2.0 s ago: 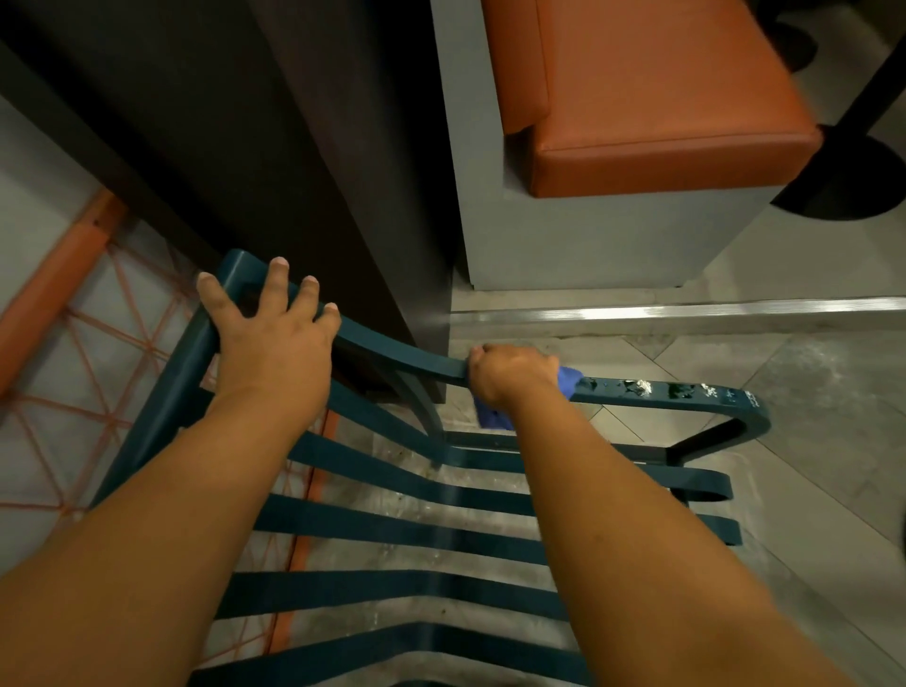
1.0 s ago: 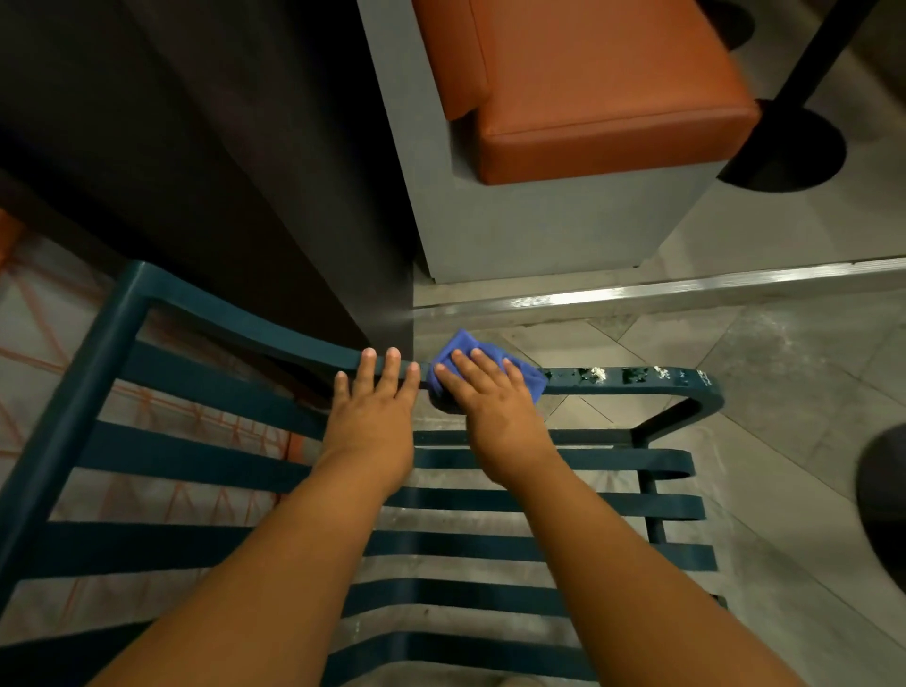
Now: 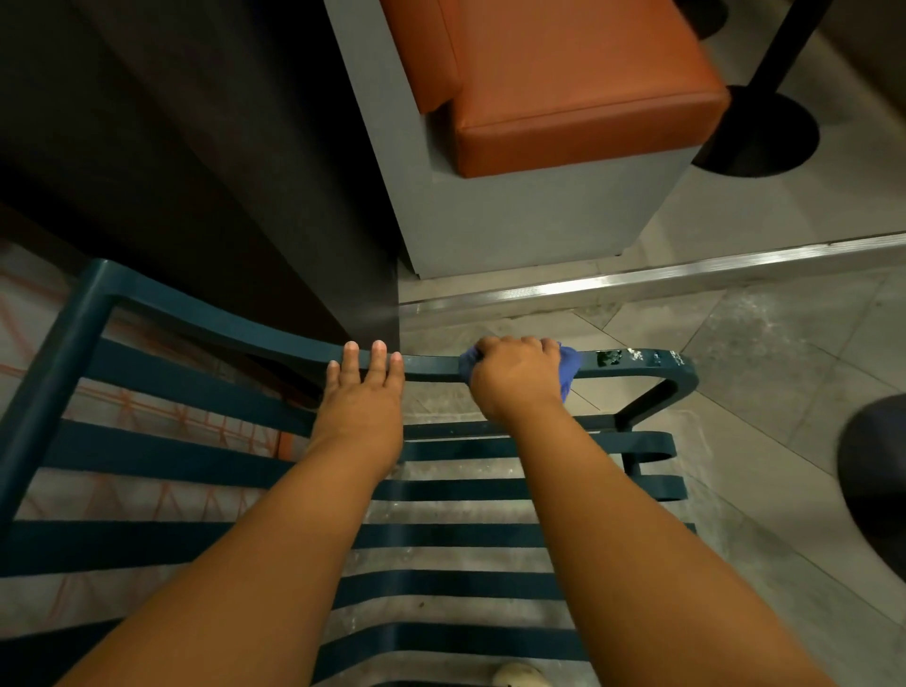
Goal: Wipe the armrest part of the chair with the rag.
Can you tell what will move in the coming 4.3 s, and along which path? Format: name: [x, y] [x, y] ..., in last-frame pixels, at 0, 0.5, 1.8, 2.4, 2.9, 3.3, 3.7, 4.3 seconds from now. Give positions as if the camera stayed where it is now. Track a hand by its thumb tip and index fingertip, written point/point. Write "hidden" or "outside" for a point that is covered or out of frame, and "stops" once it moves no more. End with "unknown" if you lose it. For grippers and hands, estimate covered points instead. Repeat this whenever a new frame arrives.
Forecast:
blue rag: [521, 368] [497, 369] [580, 360] [560, 353] [624, 357] [632, 339] [709, 391] [672, 386]
left hand: [368, 423]/[394, 340] [373, 420]/[399, 338] [422, 420]/[473, 342] [427, 423]/[473, 342] [477, 427]/[497, 340] [508, 414]/[525, 334] [509, 415]/[539, 334] [502, 417]/[542, 336]
right hand: [485, 368]/[485, 348] [464, 395]/[455, 338] [513, 371]/[510, 354] [508, 385]/[506, 345] [539, 359]/[541, 354] [591, 350]/[583, 337] [654, 329]/[643, 343] [665, 332]/[650, 350]

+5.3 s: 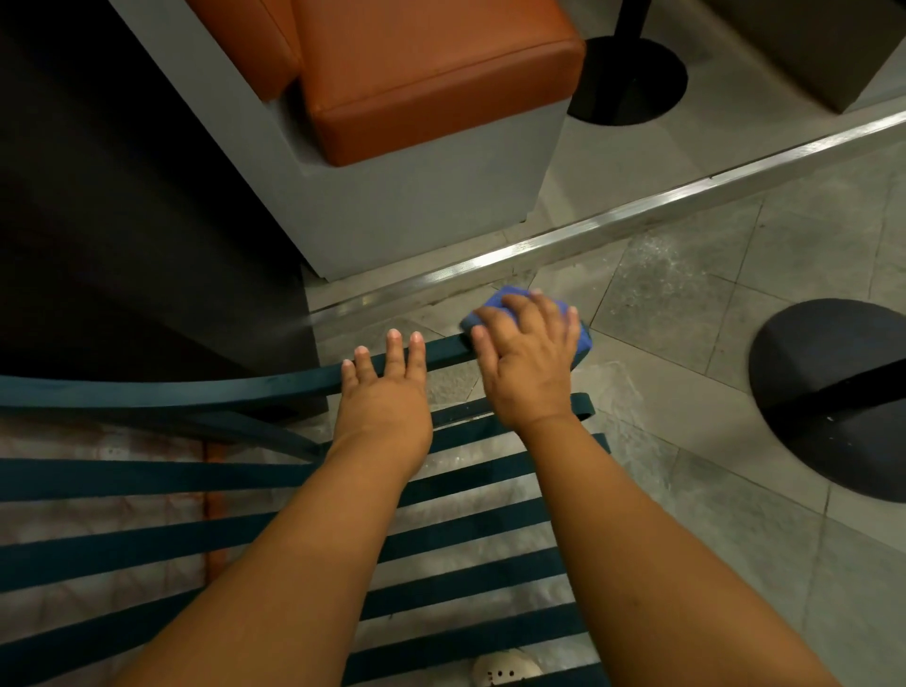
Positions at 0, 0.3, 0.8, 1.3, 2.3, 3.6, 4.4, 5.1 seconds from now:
blue rag: [527, 320] [529, 321] [553, 330] [571, 347] [573, 358] [495, 331] [403, 351] [463, 335]
left hand: [391, 414]/[414, 322] [401, 409]/[414, 322] [447, 396]/[497, 310] [516, 368]/[527, 285] [515, 369]/[527, 288] [334, 362]/[303, 283] [225, 413]/[224, 353] [173, 437]/[164, 369]
right hand: [483, 326]/[484, 311] [476, 330]/[525, 298] [570, 300]/[553, 299] [574, 316]/[559, 327] [583, 323]/[559, 333] [440, 357]/[438, 325] [365, 382]/[350, 347] [473, 377]/[424, 340]

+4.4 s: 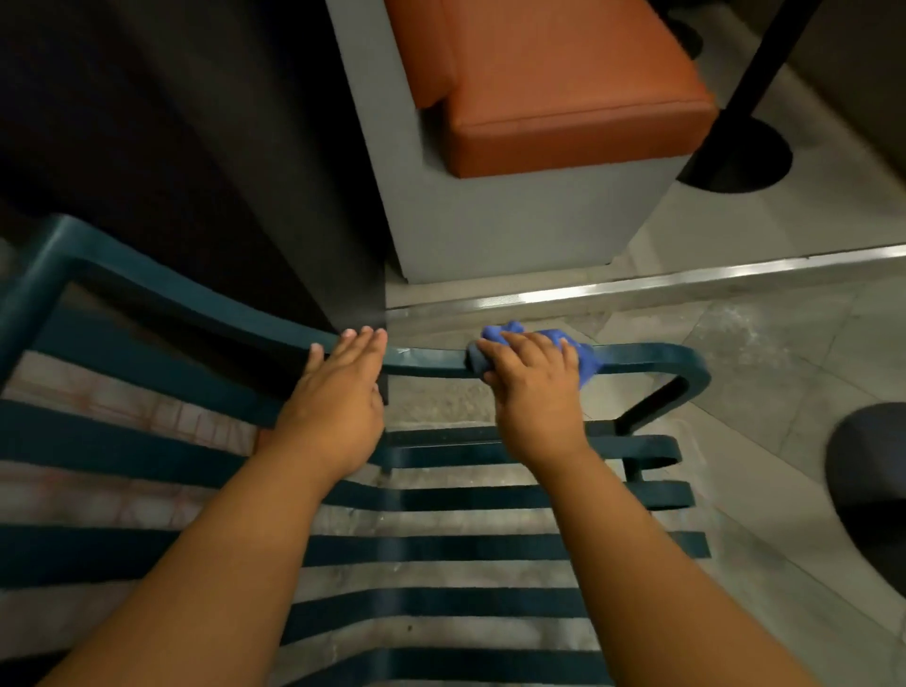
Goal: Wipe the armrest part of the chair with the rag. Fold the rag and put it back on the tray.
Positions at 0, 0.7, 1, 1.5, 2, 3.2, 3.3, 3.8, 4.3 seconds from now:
blue rag: [535, 350] [595, 348] [697, 406] [465, 511] hidden hidden hidden hidden hidden
left hand: [371, 368]/[379, 314] [330, 378]/[334, 315] [316, 371]/[324, 305] [289, 407]/[313, 336] unknown
right hand: [492, 372]/[484, 336] [592, 391]/[555, 344] [699, 408]/[743, 373] [514, 476]/[462, 471] unknown

